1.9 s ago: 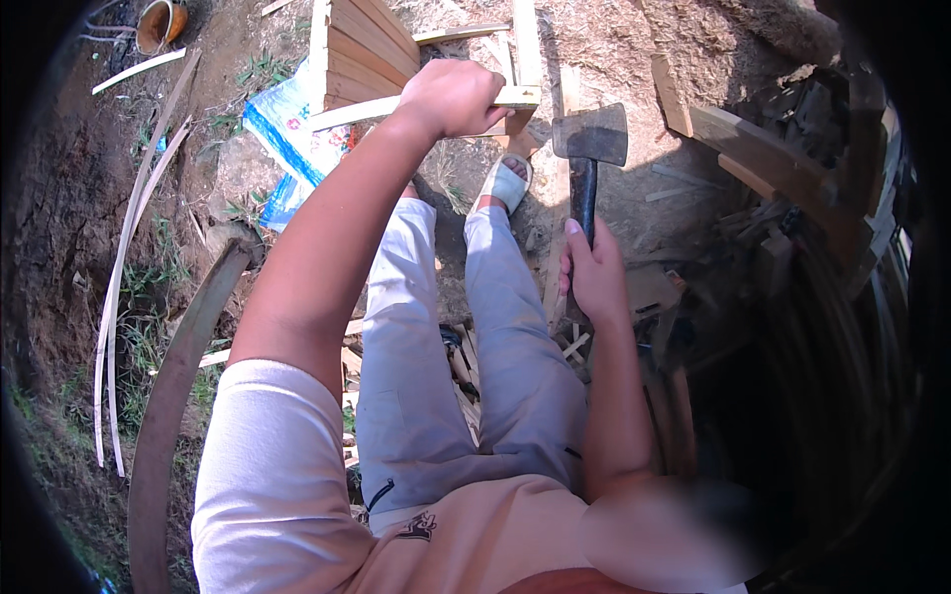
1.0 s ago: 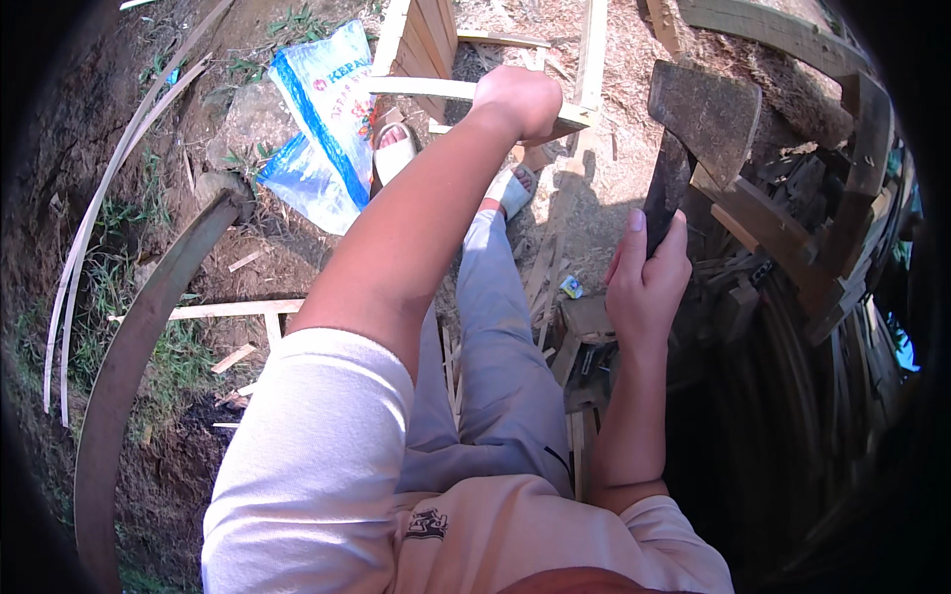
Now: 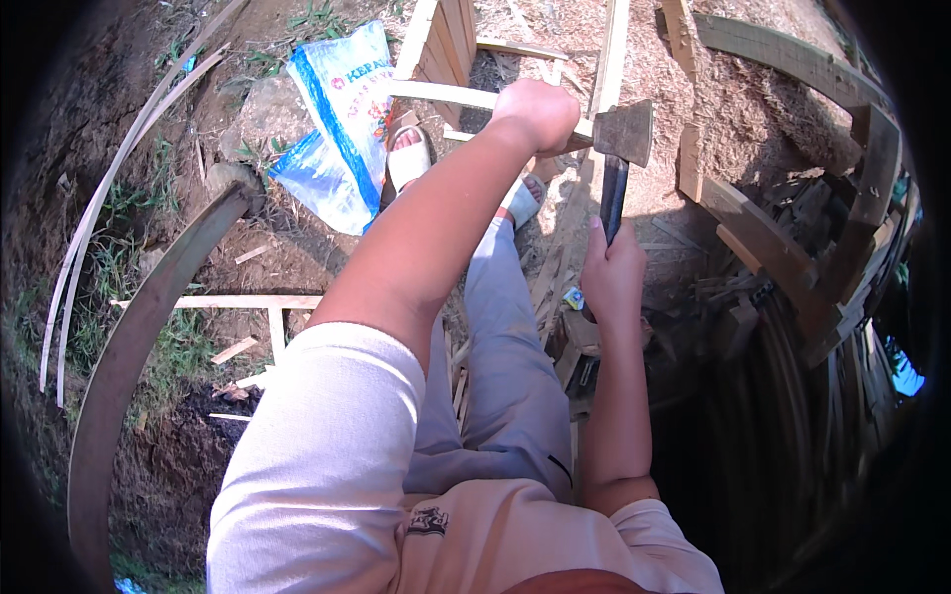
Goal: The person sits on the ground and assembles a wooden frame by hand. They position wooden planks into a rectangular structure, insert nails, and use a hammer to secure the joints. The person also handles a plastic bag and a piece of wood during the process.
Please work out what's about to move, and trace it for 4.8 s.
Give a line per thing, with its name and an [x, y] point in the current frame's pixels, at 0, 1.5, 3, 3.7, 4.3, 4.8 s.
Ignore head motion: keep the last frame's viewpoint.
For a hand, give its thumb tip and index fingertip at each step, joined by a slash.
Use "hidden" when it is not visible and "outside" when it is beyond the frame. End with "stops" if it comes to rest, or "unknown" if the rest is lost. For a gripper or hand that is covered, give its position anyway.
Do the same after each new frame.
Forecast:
hatchet with dark handle: [617, 171] [710, 179] [639, 164] [623, 171] [646, 156] [706, 181]
right hand: [603, 222]/[606, 228] [634, 214]/[633, 224] [613, 216]/[625, 226] [613, 218]/[618, 223] [611, 213]/[615, 225] [637, 224]/[635, 233]

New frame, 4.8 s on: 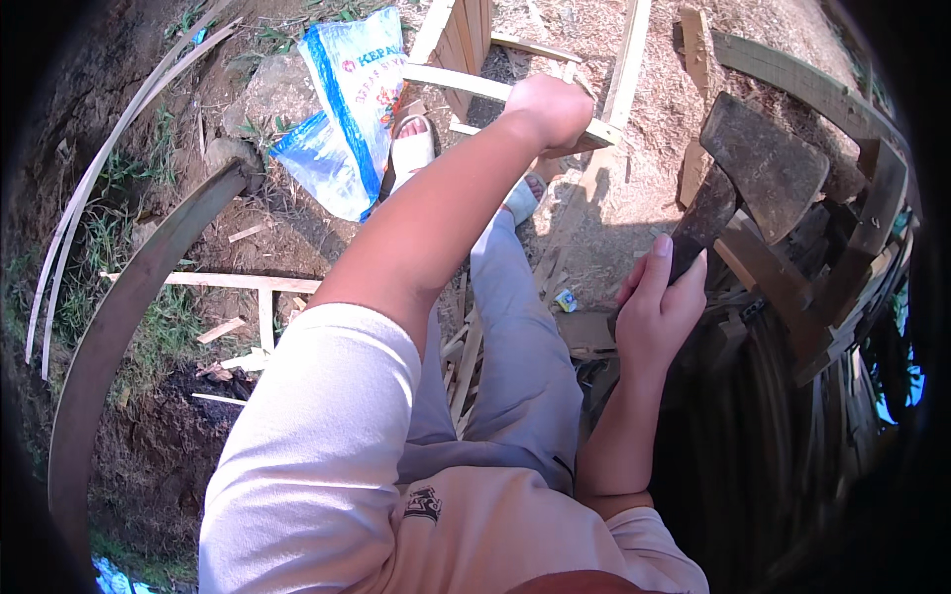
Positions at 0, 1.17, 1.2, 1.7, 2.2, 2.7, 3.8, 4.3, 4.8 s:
hatchet with dark handle: [718, 200] [655, 163] [678, 166] [654, 166] [654, 166] [672, 169] [634, 195] [509, 254] [500, 247]
slatted wooden frame: [523, 62] [526, 55] [526, 56] [525, 63] [524, 63] [526, 63] [520, 72] [552, 68] [565, 82]
left hand: [556, 134]/[556, 127] [555, 134]/[554, 118] [558, 136]/[557, 120] [560, 122]/[561, 118] [561, 129]/[562, 120] [562, 125]/[563, 117] [562, 114]/[559, 109] [562, 113]/[566, 86] [558, 102]/[555, 78]
right hand: [646, 235]/[641, 243] [626, 213]/[624, 225] [642, 213]/[637, 225] [622, 218]/[624, 229] [625, 219]/[624, 233] [639, 214]/[633, 228] [600, 225]/[591, 240] [488, 264]/[479, 277] [479, 262]/[468, 275]

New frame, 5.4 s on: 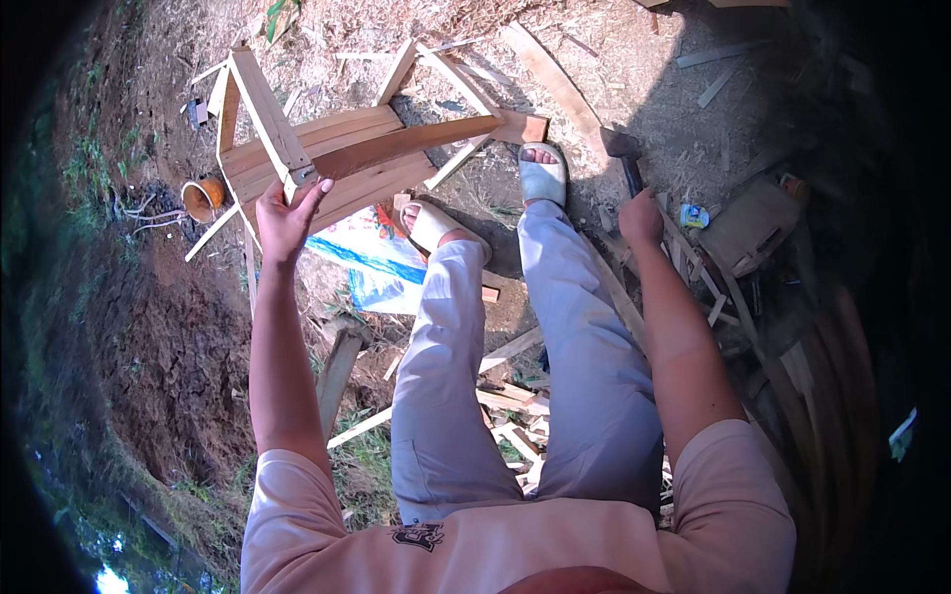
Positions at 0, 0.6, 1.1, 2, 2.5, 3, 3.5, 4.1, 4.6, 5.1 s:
hatchet with dark handle: [630, 168] [585, 135] [492, 105] [534, 114] [521, 109] [521, 153] [474, 162] [424, 237] [380, 224] [552, 190]
slatted wooden frame: [334, 143] [333, 153] [324, 145] [342, 145] [338, 139] [323, 148] [310, 157] [309, 165] [312, 162] [315, 157]
left hand: [323, 180]/[314, 183] [307, 202]/[299, 201] [344, 172]/[329, 172] [319, 186]/[307, 189] [333, 182]/[322, 178] [340, 179]/[327, 174] [329, 187]/[326, 164] [326, 187]/[328, 168] [332, 182]/[331, 167] [299, 142]/[320, 157]
right hand: [632, 202]/[642, 200] [581, 163]/[583, 177] [497, 138]/[503, 160] [531, 139]/[535, 159] [518, 131]/[522, 149] [509, 177]/[515, 190] [491, 225]/[508, 224] [418, 291]/[423, 296] [379, 297]/[387, 300] [554, 242]/[566, 244]

